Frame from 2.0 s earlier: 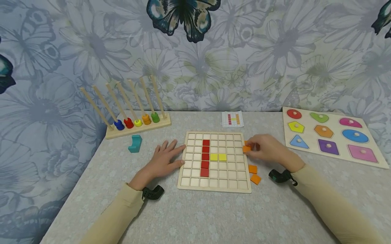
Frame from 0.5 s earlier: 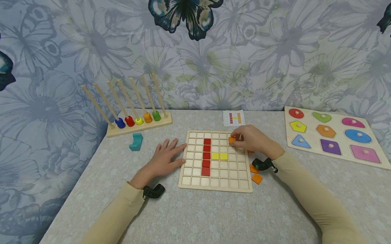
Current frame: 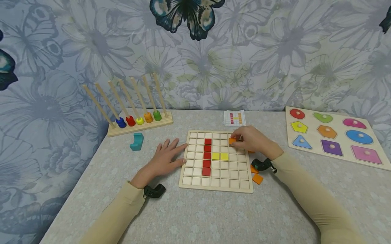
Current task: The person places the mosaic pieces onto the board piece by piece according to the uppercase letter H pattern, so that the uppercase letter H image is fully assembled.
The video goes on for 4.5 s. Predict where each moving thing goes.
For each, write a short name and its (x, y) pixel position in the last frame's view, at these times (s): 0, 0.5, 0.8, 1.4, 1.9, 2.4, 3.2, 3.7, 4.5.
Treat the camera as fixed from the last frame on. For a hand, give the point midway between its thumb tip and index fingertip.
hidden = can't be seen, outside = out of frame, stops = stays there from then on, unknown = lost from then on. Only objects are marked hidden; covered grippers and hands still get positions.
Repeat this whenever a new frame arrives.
right hand: (226, 142) (226, 143) (227, 143) (226, 143) (229, 140) (241, 141) (244, 142) stops

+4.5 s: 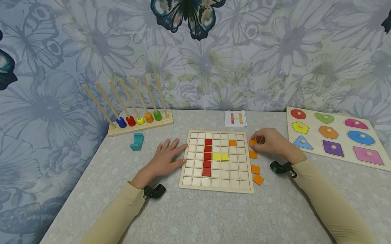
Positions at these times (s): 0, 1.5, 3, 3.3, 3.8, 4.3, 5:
orange square mosaic tile: (253, 143) (239, 144) (234, 147) stops
right hand: (247, 144) (232, 146) (227, 149) stops

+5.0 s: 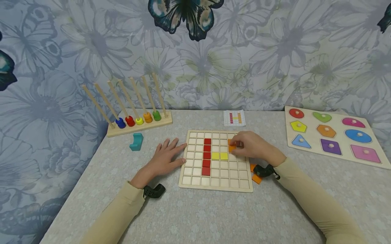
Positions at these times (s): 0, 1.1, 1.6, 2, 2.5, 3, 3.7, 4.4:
orange square mosaic tile: hidden (251, 154) (251, 154) (253, 152) (253, 151) (250, 151) (239, 151) (235, 151)
right hand: (226, 149) (245, 154) (245, 155) (246, 153) (246, 153) (243, 153) (231, 154) (228, 154)

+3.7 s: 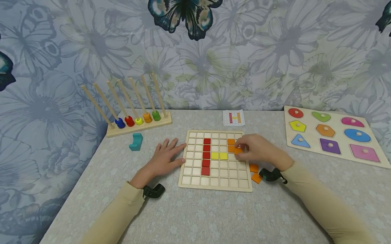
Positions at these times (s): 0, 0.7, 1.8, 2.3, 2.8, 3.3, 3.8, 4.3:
orange square mosaic tile: (238, 150) (235, 150) (232, 155) stops
right hand: (230, 153) (228, 154) (225, 156) (225, 157) (230, 157) (243, 164) (247, 166) (248, 167)

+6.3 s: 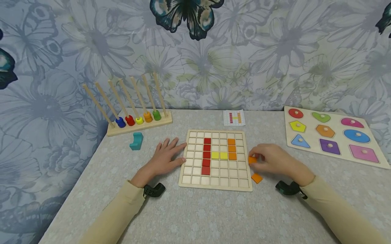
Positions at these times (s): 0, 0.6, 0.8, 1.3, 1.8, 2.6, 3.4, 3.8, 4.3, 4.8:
orange square mosaic tile: (252, 160) (240, 159) (238, 159) (235, 157) (234, 161) (233, 163) stops
right hand: (245, 162) (233, 161) (231, 160) (228, 160) (227, 163) (227, 165) (226, 164) (227, 164) (238, 165) (248, 173)

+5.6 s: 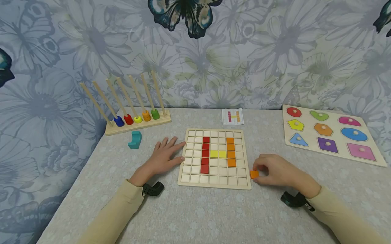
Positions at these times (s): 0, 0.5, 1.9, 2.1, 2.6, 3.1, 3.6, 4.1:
orange square mosaic tile: (254, 174) (254, 173) (252, 167) (249, 166) (242, 166) (236, 168) (235, 169) (233, 170)
right hand: (248, 177) (248, 175) (246, 169) (243, 168) (235, 169) (229, 170) stops

